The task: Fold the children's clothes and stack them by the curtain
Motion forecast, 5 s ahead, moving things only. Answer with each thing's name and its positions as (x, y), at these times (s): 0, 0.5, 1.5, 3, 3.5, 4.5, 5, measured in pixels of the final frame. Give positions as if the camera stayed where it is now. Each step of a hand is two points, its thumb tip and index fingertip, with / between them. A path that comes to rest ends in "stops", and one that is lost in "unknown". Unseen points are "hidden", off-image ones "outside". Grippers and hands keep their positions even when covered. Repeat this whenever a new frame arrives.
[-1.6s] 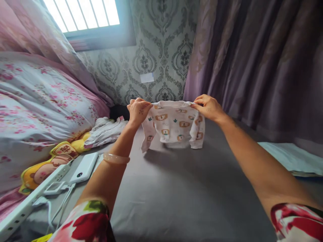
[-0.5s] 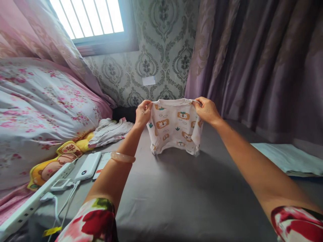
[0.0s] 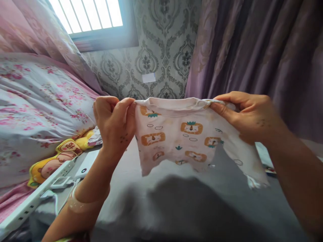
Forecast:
white child's long-sleeved shirt with lion print: (177, 136) (178, 165) (176, 154) (175, 152) (176, 150) stops
left hand: (134, 107)/(136, 102) (157, 133)/(157, 135) (160, 130)/(160, 131) (171, 136)/(166, 132) (171, 136)/(166, 132) (190, 136)/(190, 135) (194, 138)/(191, 133)
right hand: (210, 105)/(208, 104) (188, 135)/(189, 136) (184, 131)/(187, 132) (200, 142)/(204, 145) (206, 158)/(208, 155) (223, 138)/(226, 136) (229, 132)/(230, 131)

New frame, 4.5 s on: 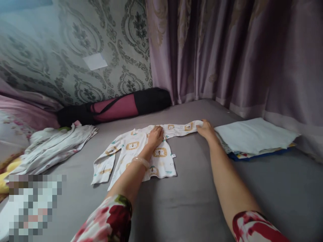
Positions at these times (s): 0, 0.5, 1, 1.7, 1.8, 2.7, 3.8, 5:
left hand: (163, 131)/(164, 128) (167, 132)/(164, 126) (169, 133)/(165, 126) (168, 134)/(164, 126) (169, 134)/(165, 126) (131, 147)/(132, 143) (104, 154)/(100, 156) (87, 156)/(90, 148)
right hand: (198, 125)/(201, 121) (202, 117)/(204, 115) (198, 124)/(197, 118) (170, 129)/(172, 125) (176, 129)/(179, 124) (192, 127)/(194, 123) (147, 133)/(152, 127) (121, 141)/(124, 134)

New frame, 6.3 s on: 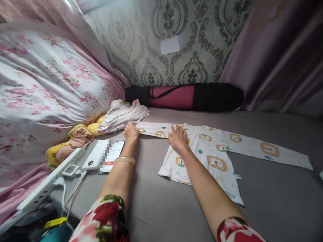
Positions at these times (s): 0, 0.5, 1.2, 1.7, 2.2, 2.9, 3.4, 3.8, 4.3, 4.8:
left hand: (135, 126)/(133, 125) (140, 125)/(139, 123) (164, 131)/(163, 127) (145, 129)/(142, 125) (145, 128)/(143, 126) (170, 157)/(164, 158) (171, 164)/(163, 167) (171, 166)/(169, 158) (169, 170)/(168, 165) (166, 172)/(165, 170)
right hand: (170, 133)/(172, 126) (170, 133)/(172, 127) (170, 133)/(172, 127) (170, 133)/(172, 127) (175, 128)/(175, 127) (179, 141)/(177, 134) (220, 177)/(215, 171) (235, 203)/(223, 195) (240, 199)/(221, 190) (250, 204)/(235, 204)

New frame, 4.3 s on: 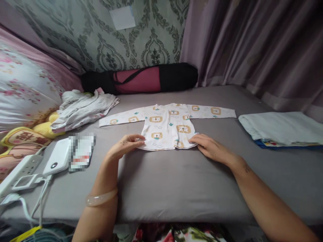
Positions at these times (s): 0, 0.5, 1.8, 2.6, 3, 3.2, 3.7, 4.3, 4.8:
left hand: (146, 143)/(145, 141) (143, 145)/(143, 145) (163, 146)/(163, 134) (159, 143)/(156, 133) (159, 144)/(157, 134) (158, 145)/(162, 136) (158, 147)/(166, 141) (159, 146)/(165, 142) (158, 144)/(159, 135)
right hand: (198, 145)/(187, 144) (204, 146)/(196, 150) (160, 117)/(160, 111) (171, 130)/(171, 122) (186, 134)/(188, 125) (178, 133)/(181, 125) (172, 113)/(178, 108) (168, 119)/(172, 112) (168, 147)/(164, 137)

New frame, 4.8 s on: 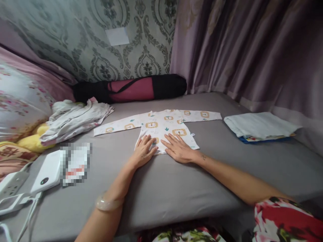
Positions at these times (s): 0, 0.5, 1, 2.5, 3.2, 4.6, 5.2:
left hand: (156, 148)/(156, 140) (155, 145)/(156, 140) (169, 131)/(170, 131) (205, 137)/(195, 128) (196, 122)/(198, 122) (187, 117)/(182, 111) (183, 114)/(185, 117)

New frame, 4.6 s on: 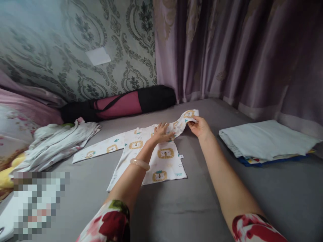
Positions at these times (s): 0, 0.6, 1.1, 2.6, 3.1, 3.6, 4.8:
left hand: (174, 133)/(169, 125) (171, 129)/(173, 131) (178, 131)/(174, 125) unknown
right hand: (191, 117)/(193, 112) (191, 116)/(194, 112) (191, 115)/(194, 109) (164, 125)/(164, 125) (173, 139)/(169, 135) (172, 122)/(169, 119) unknown

